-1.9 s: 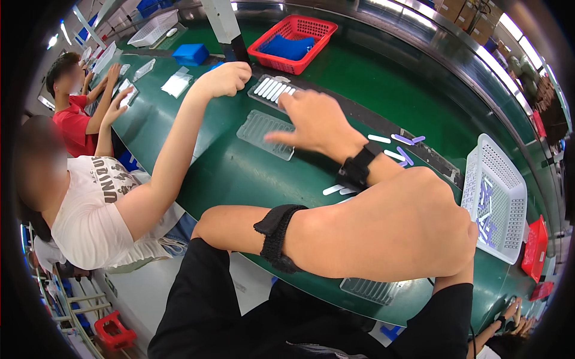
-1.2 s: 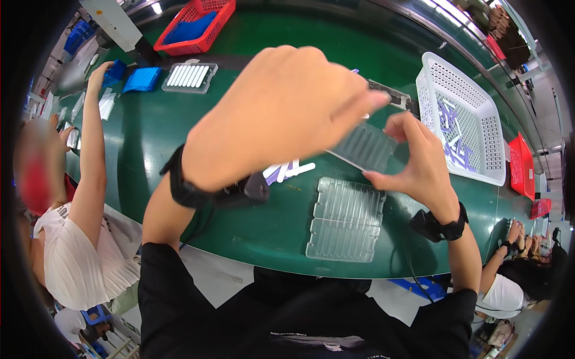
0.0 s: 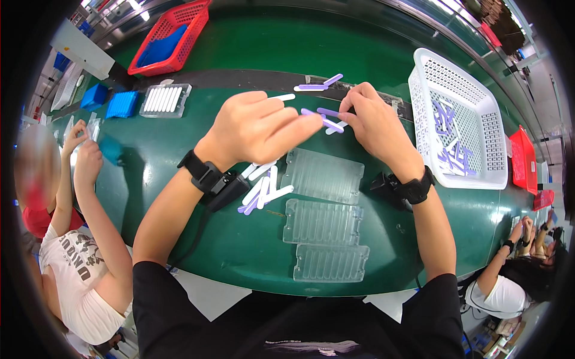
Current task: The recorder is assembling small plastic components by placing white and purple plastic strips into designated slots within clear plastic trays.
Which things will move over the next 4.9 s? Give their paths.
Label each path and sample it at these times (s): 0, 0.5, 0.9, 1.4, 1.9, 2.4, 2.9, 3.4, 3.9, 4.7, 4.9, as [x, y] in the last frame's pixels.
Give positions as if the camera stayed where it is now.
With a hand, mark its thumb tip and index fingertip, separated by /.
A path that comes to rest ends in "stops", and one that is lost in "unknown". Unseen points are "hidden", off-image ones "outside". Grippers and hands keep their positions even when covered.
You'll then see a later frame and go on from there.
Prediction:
clear slotted plastic tray: [323, 176] [323, 176] [323, 176] [323, 176] [327, 178] [333, 150] [330, 162] [328, 166] [313, 168] stops
white and purple plastic strip: [317, 118] [331, 137] [318, 103] [306, 164] [309, 157] [320, 145] [318, 158] [313, 161] [295, 166] stops
white and purple plastic strip: [330, 113] [352, 116] [351, 124] [341, 172] [344, 164] [352, 144] [345, 167] [342, 168] [326, 169] stops
white and purple plastic strip: [313, 123] [313, 123] [313, 123] [313, 123] [313, 123] [313, 123] [313, 123] [313, 123] [310, 126] [288, 135] [286, 128]
white and purple plastic strip: [313, 87] [313, 87] [313, 87] [313, 87] [313, 87] [313, 87] [313, 87] [313, 87] [313, 87] [331, 113] [344, 129]
left hand: [300, 119]/[313, 112] [300, 138]/[319, 133] [306, 110]/[296, 103] [313, 157]/[309, 148] [294, 188]/[301, 164] [298, 172]/[308, 156] [296, 180]/[311, 166] [289, 186]/[305, 171] [307, 126]/[296, 119] [280, 133]/[280, 127] [275, 138]/[274, 130]
right hand: [342, 113]/[347, 111] [363, 126]/[353, 118] [361, 134]/[347, 128] [345, 193]/[345, 178] [346, 201]/[342, 167] [363, 173]/[350, 144] [359, 183]/[342, 165] [354, 196]/[344, 173] [339, 131]/[340, 125] [335, 113]/[332, 113] [347, 127]/[341, 128]

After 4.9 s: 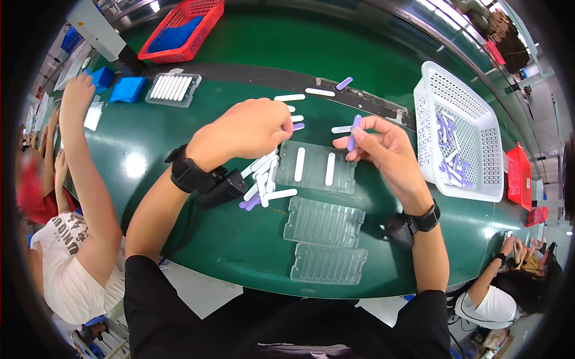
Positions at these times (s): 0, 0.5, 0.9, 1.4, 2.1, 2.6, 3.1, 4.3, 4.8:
white and purple plastic strip: [296, 127] [297, 133] [295, 134] [288, 125] [282, 129] [315, 116] [315, 89] [325, 166] [331, 161]
white and purple plastic strip: [354, 132] [365, 143] [363, 145] [363, 145] [360, 145] [358, 145] [342, 164] [332, 167] [346, 160]
left hand: [282, 137]/[282, 128] [286, 132]/[285, 126] [284, 131]/[285, 122] [286, 129]/[284, 118] [273, 127]/[269, 121] [305, 114]/[303, 108] [302, 93]/[304, 91] [300, 189]/[314, 177] [310, 180]/[321, 176]
right hand: [356, 131]/[350, 132] [366, 139]/[359, 144] [364, 140]/[358, 145] [365, 140]/[358, 146] [361, 141]/[355, 146] [359, 144]/[355, 147] [351, 170]/[349, 163] [341, 194]/[339, 168] [348, 190]/[350, 161]

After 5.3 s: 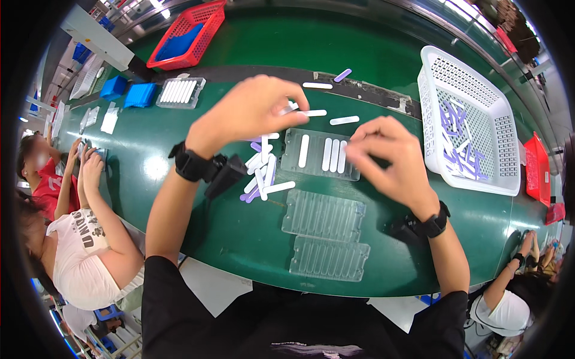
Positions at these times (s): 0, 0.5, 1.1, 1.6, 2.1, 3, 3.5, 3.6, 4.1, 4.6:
white and purple plastic strip: [289, 108] [301, 106] [313, 93] [328, 98] [316, 108] [321, 143] [318, 160] stops
white and purple plastic strip: [342, 75] [339, 82] [343, 81] [351, 98] [365, 150] [351, 155] [349, 162] stops
white and purple plastic strip: [312, 113] [312, 113] [312, 113] [312, 113] [312, 113] [312, 113] [312, 112] [316, 111] [328, 132] [328, 141]
white and purple plastic strip: [344, 120] [344, 120] [344, 120] [344, 120] [344, 120] [344, 120] [344, 120] [344, 120] [349, 111] [346, 149]
left hand: [299, 124]/[304, 109] [295, 111]/[291, 103] [300, 97]/[317, 92] [318, 100]/[316, 90] [311, 103]/[306, 108] [310, 167]/[317, 151] [313, 110]/[303, 104] [315, 110]/[303, 104] [311, 132]/[325, 132] [313, 134]/[329, 141]
right hand: [352, 157]/[355, 155] [355, 84]/[350, 82] [351, 85]/[352, 81] [356, 98]/[345, 102] [375, 146]/[370, 149] [360, 185]/[355, 166] [362, 154]/[359, 150] [365, 133]/[363, 130] [358, 124]/[359, 118] [346, 151]/[344, 144]

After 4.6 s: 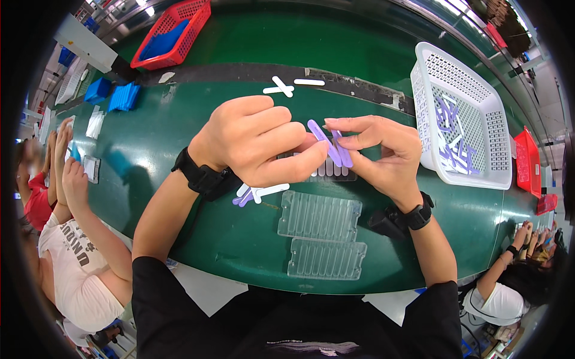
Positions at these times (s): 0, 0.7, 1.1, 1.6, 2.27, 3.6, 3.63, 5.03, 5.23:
clear slotted plastic tray: [322, 166] [322, 166] [322, 166] [322, 166] [320, 165] [335, 231] [335, 234] [330, 238] [329, 218]
white and purple plastic strip: [324, 143] [325, 122] [295, 107] [285, 153] [289, 161] hidden hidden hidden hidden
white and purple plastic strip: [341, 149] [337, 144] [315, 153] [305, 152] [301, 159] hidden hidden hidden hidden
left hand: [306, 134]/[325, 144] [297, 121]/[315, 116] [285, 108]/[275, 110] [279, 150]/[264, 157] [268, 186]/[284, 166] [281, 216]/[282, 232] [281, 218]/[283, 234] [273, 234]/[266, 253] [296, 213]/[277, 206]
right hand: [340, 150]/[339, 144] [340, 146]/[338, 143] [314, 132]/[317, 129] [318, 183]/[311, 162] [330, 182]/[312, 138] [388, 213]/[393, 223] [388, 216]/[393, 226] [386, 220]/[389, 229] [363, 193]/[389, 207]

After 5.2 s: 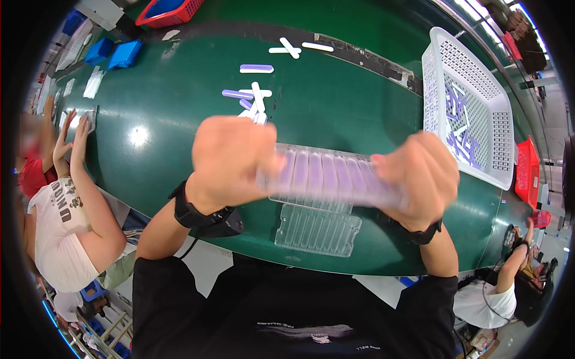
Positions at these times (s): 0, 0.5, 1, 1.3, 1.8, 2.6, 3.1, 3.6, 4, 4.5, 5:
clear slotted plastic tray: [331, 176] [320, 199] [327, 225] [330, 229] [329, 218] [305, 156] [301, 131] [219, 133] [180, 56] [151, 64] [149, 65]
clear slotted plastic tray: hidden [144, 104] [144, 104] [144, 104] [144, 104] [144, 104] [144, 104] [144, 104] [149, 109] [197, 160] [210, 174]
left hand: [292, 176]/[273, 164] [259, 184]/[236, 208] [261, 221]/[258, 233] [261, 214]/[232, 246] [264, 202]/[246, 216] [303, 156]/[251, 149] [292, 118]/[268, 131] [201, 96]/[217, 118] [169, 140]/[144, 122] [215, 197]/[194, 178] [223, 194]/[184, 154]
right hand: [366, 161]/[392, 179] [380, 185]/[389, 198] [393, 209]/[401, 220] [398, 217]/[404, 227] [389, 198]/[403, 216] [317, 163]/[341, 164] [327, 133]/[326, 120] [264, 163]/[242, 92] [196, 76]/[206, 36] [170, 80]/[186, 41] [330, 269]/[311, 202]

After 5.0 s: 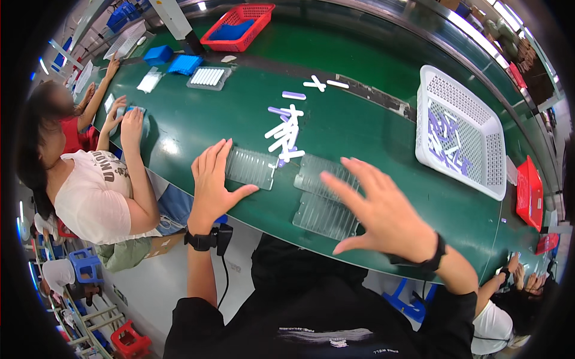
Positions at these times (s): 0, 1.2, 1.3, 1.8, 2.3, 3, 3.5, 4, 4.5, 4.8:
clear slotted plastic tray: [326, 179] [345, 115] stops
clear slotted plastic tray: [325, 216] [341, 143] stops
clear slotted plastic tray: [249, 168] [343, 187] [338, 187] stops
pile of white and purple strips: [286, 136] [286, 136] [286, 136] [286, 136] [288, 155] stops
white and purple plastic strip: [338, 83] [338, 83] [338, 83] [302, 94] hidden hidden hidden hidden hidden hidden
white and purple plastic strip: hidden hidden hidden hidden hidden [275, 162] [277, 164] [304, 160] [314, 169] [317, 174]
white and purple plastic strip: hidden hidden hidden hidden hidden [287, 165] [331, 158] [335, 170] [345, 180] [344, 183]
left hand: [256, 186]/[233, 146] [335, 204]/[332, 166] [336, 148]/[325, 130] [283, 123]/[293, 104] [285, 174]/[288, 146] [263, 171]/[264, 165] [271, 159]/[271, 158] [294, 169]/[290, 165] [306, 173]/[298, 176] [315, 183]/[298, 188]
right hand: [337, 246]/[326, 178] [355, 130]/[355, 116] [364, 121]/[366, 113] [362, 124]/[364, 116] [364, 128]/[365, 121] [297, 166]/[298, 161] [336, 163]/[327, 158] [340, 179]/[338, 167] [353, 181]/[351, 171] [344, 181]/[345, 170]

